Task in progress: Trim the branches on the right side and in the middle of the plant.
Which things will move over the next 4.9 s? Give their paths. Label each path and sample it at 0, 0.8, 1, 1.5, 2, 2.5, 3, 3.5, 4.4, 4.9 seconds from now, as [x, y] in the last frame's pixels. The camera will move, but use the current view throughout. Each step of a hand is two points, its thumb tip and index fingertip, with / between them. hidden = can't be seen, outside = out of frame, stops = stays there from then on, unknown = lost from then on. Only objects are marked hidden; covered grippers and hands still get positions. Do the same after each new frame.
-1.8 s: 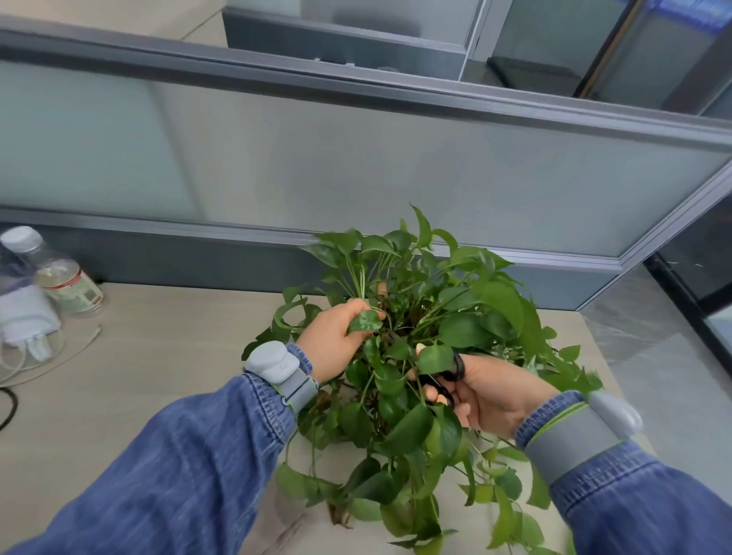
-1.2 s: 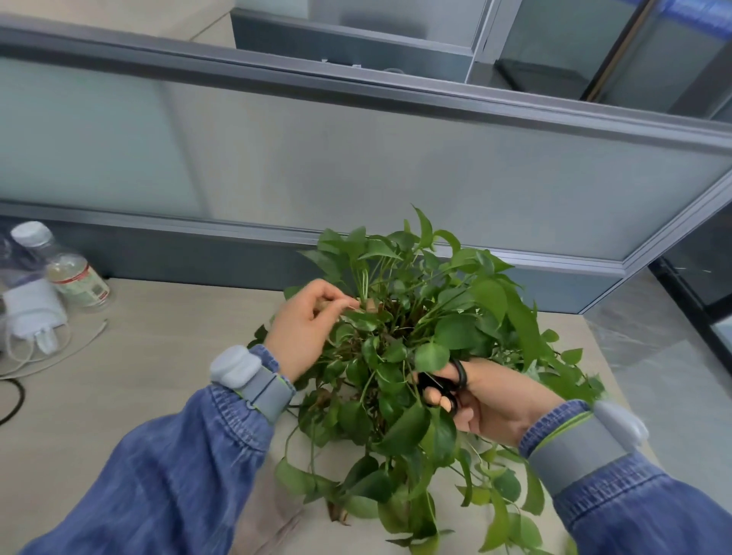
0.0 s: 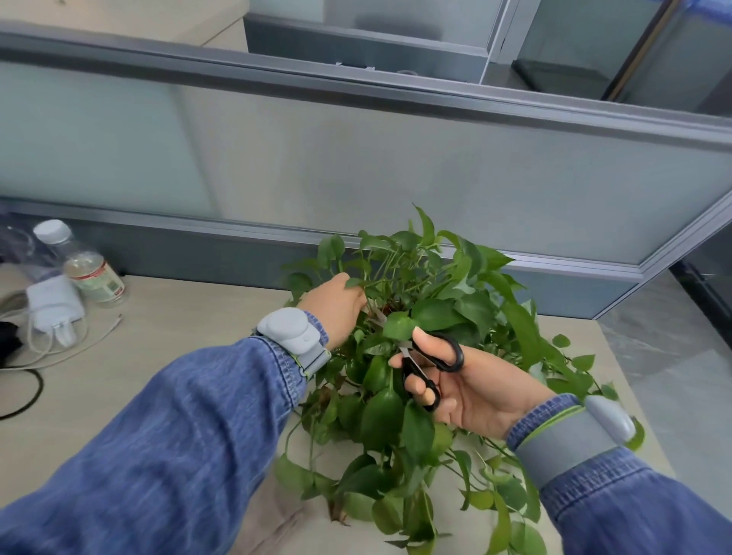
black-handled scissors: [416, 357] [430, 338] [435, 338] [408, 337] [403, 347] [431, 369] [408, 413] [438, 481] [411, 388] [391, 452]
left hand: [357, 291]/[355, 302] [357, 295]/[353, 311] [353, 294]/[355, 310] [362, 295]/[358, 309] [351, 304]/[356, 312] [213, 262]/[235, 273] [284, 404]/[287, 395] [352, 332]/[378, 290] [343, 324]/[375, 317] [362, 310]/[383, 308]
right hand: [408, 337]/[389, 369] [430, 317]/[395, 345] [435, 316]/[407, 345] [408, 317]/[390, 346] [398, 331]/[396, 351] [423, 346]/[398, 369] [394, 401]/[380, 412] [394, 483]/[419, 482] [386, 379]/[391, 388] [349, 458]/[379, 458]

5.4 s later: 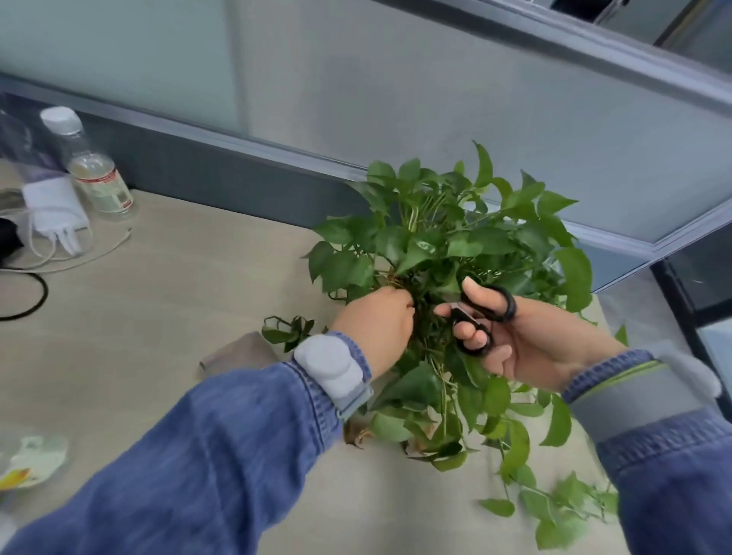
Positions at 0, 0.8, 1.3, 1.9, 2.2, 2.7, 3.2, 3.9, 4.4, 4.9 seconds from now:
black-handled scissors: [469, 314] [482, 359] [456, 356] [467, 353] [481, 370] [495, 381] [496, 377] [490, 370] [493, 349] [530, 385]
left hand: [411, 304]/[410, 304] [383, 300]/[388, 296] [384, 301]/[386, 295] [329, 299]/[348, 294] [404, 325]/[433, 321] [436, 365]/[410, 330] [415, 350]/[408, 337] [388, 304]/[391, 307] [401, 307]/[401, 296] [380, 277]/[400, 270]
right hand: [459, 287]/[433, 314] [468, 332]/[442, 361] [450, 328]/[424, 366] [455, 322]/[435, 364] [461, 348]/[454, 384] [478, 365]/[468, 397] [481, 360]/[468, 392] [483, 347]/[463, 386] [488, 324]/[466, 361] [528, 373]/[499, 405]

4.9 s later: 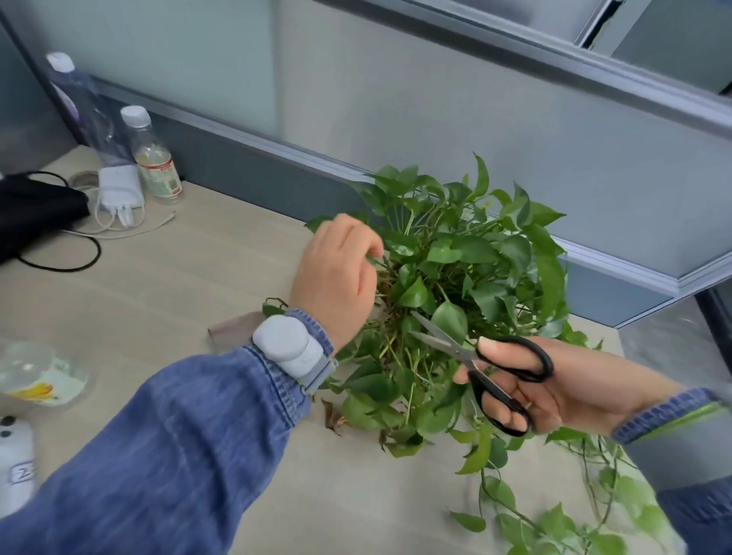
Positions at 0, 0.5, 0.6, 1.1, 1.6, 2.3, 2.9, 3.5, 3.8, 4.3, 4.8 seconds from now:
black-handled scissors: [480, 366] [458, 275] [451, 269] [428, 297] [437, 355] [430, 350] [442, 351] [448, 354] [446, 355] [419, 343] [443, 349]
left hand: [356, 253]/[376, 250] [381, 334]/[382, 323] [391, 348]/[393, 319] [422, 373]/[422, 360] [362, 310]/[374, 310] [374, 315]/[376, 322] [382, 329]/[396, 318] [395, 328]/[385, 317] [384, 322]/[384, 310] [355, 295]/[363, 300] [369, 320]/[382, 321]
right hand: [474, 349]/[454, 386] [459, 251]/[429, 286] [448, 246]/[422, 279] [414, 271]/[409, 296] [419, 338]/[420, 359] [416, 338]/[418, 368] [426, 334]/[427, 366] [431, 339]/[429, 370] [430, 341]/[428, 371] [403, 326]/[403, 358] [425, 331]/[424, 363]

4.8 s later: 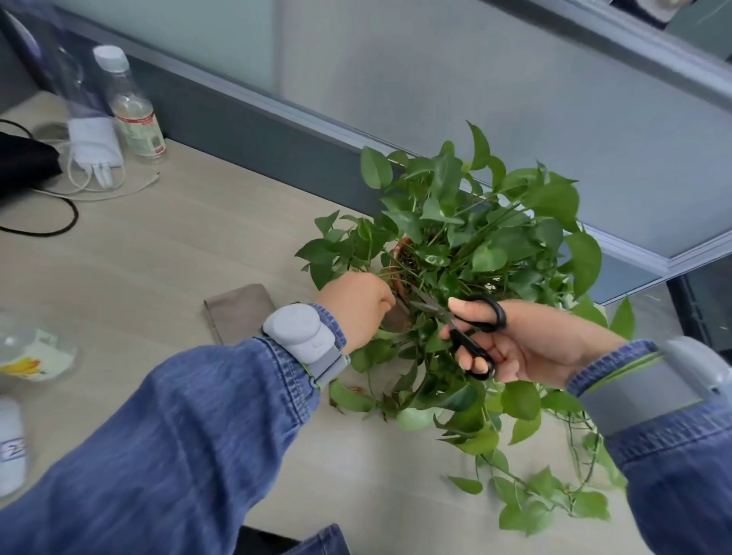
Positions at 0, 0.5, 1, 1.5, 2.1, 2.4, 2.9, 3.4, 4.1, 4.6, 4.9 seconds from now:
black-handled scissors: [462, 326] [455, 353] [446, 356] [423, 353] [419, 355] [418, 355] [414, 343] [438, 338] [472, 339] [469, 341] [466, 345]
left hand: [381, 295]/[392, 296] [376, 336]/[382, 326] [379, 316]/[379, 319] [372, 321]/[378, 324] [357, 326]/[374, 323] [346, 339]/[364, 342] [345, 351]/[378, 335] [352, 321]/[369, 301] [399, 307]/[404, 312] [405, 297]/[402, 308] [402, 297]/[399, 307]
right hand: [446, 308]/[440, 339] [435, 337]/[436, 368] [432, 336]/[424, 371] [414, 326]/[402, 363] [405, 332]/[403, 365] [401, 331]/[399, 362] [404, 317]/[397, 354] [427, 309]/[412, 348] [461, 316]/[449, 354] [454, 319]/[446, 355] [445, 322]/[450, 361]

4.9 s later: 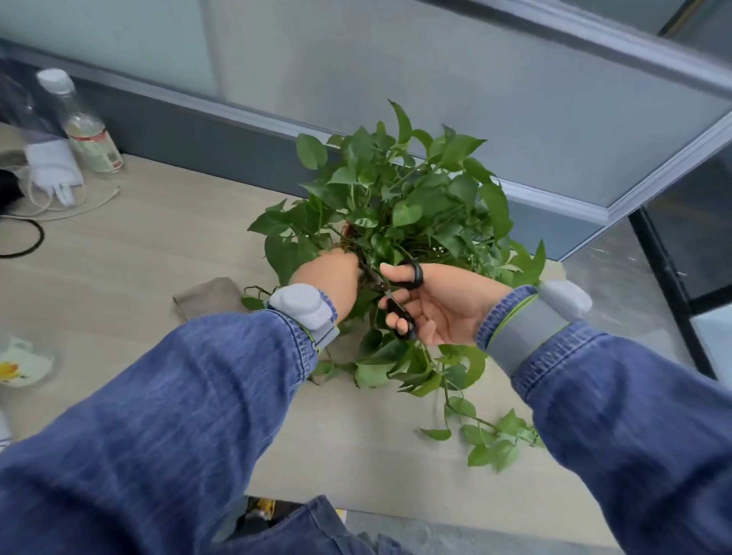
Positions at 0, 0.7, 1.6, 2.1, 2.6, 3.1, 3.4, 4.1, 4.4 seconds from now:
black-handled scissors: [396, 292] [411, 295] [382, 288] [420, 300] [454, 314] [446, 314] [461, 315] [445, 333] [446, 338]
potted green pothos plant: [387, 233] [387, 233] [387, 233] [387, 233] [393, 242] [392, 245] [405, 252] [396, 243] [391, 233]
left hand: [349, 266]/[348, 275] [358, 281]/[358, 284] [344, 271]/[346, 275] [333, 268]/[326, 293] [327, 275]/[328, 259] [325, 269]/[326, 248] [383, 313]/[420, 292] [334, 281]/[366, 283] [311, 276]/[332, 282]
right hand: [374, 274]/[384, 308] [399, 274]/[395, 309] [369, 268]/[370, 298] [410, 284]/[400, 311] [449, 298]/[424, 317] [442, 299]/[416, 318] [457, 299]/[430, 316] [423, 315]/[420, 329] [435, 331]/[420, 343]

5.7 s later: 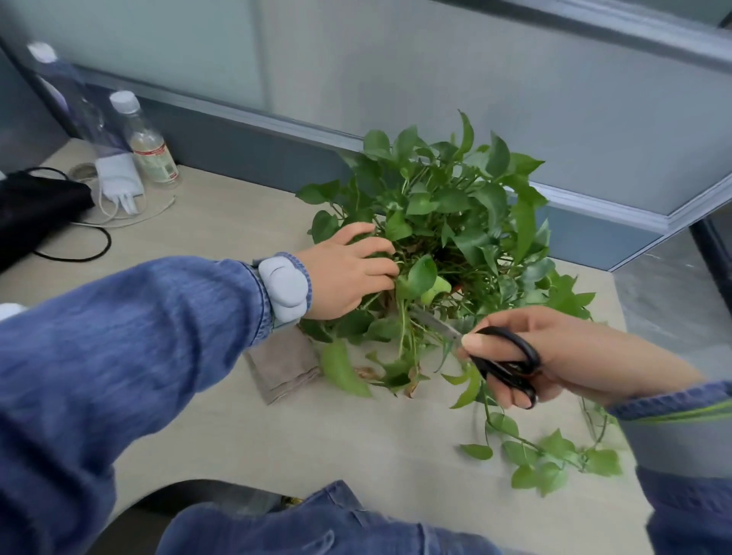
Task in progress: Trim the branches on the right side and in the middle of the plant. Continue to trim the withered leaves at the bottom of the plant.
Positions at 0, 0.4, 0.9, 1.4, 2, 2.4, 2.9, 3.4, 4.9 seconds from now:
black-handled scissors: [486, 355] [444, 328] [456, 301] [454, 296] [449, 300] [445, 300] [446, 304] [442, 304] [515, 312]
potted green pothos plant: [435, 246] [435, 246] [435, 246] [435, 246] [435, 246] [435, 246] [435, 246] [435, 246] [456, 245]
left hand: [364, 285]/[386, 282] [387, 280]/[396, 276] [364, 271]/[372, 270] [375, 268]/[368, 261] [379, 276]/[368, 255] [368, 259]/[374, 262] [378, 275]/[375, 281] [378, 282]/[380, 285] [409, 277]/[405, 280]
right hand: [461, 345]/[471, 365] [404, 313]/[433, 341] [430, 289]/[445, 313] [433, 284]/[435, 310] [433, 285]/[432, 312] [426, 285]/[430, 314] [424, 291]/[432, 318] [417, 296]/[426, 319] [506, 299]/[502, 303]

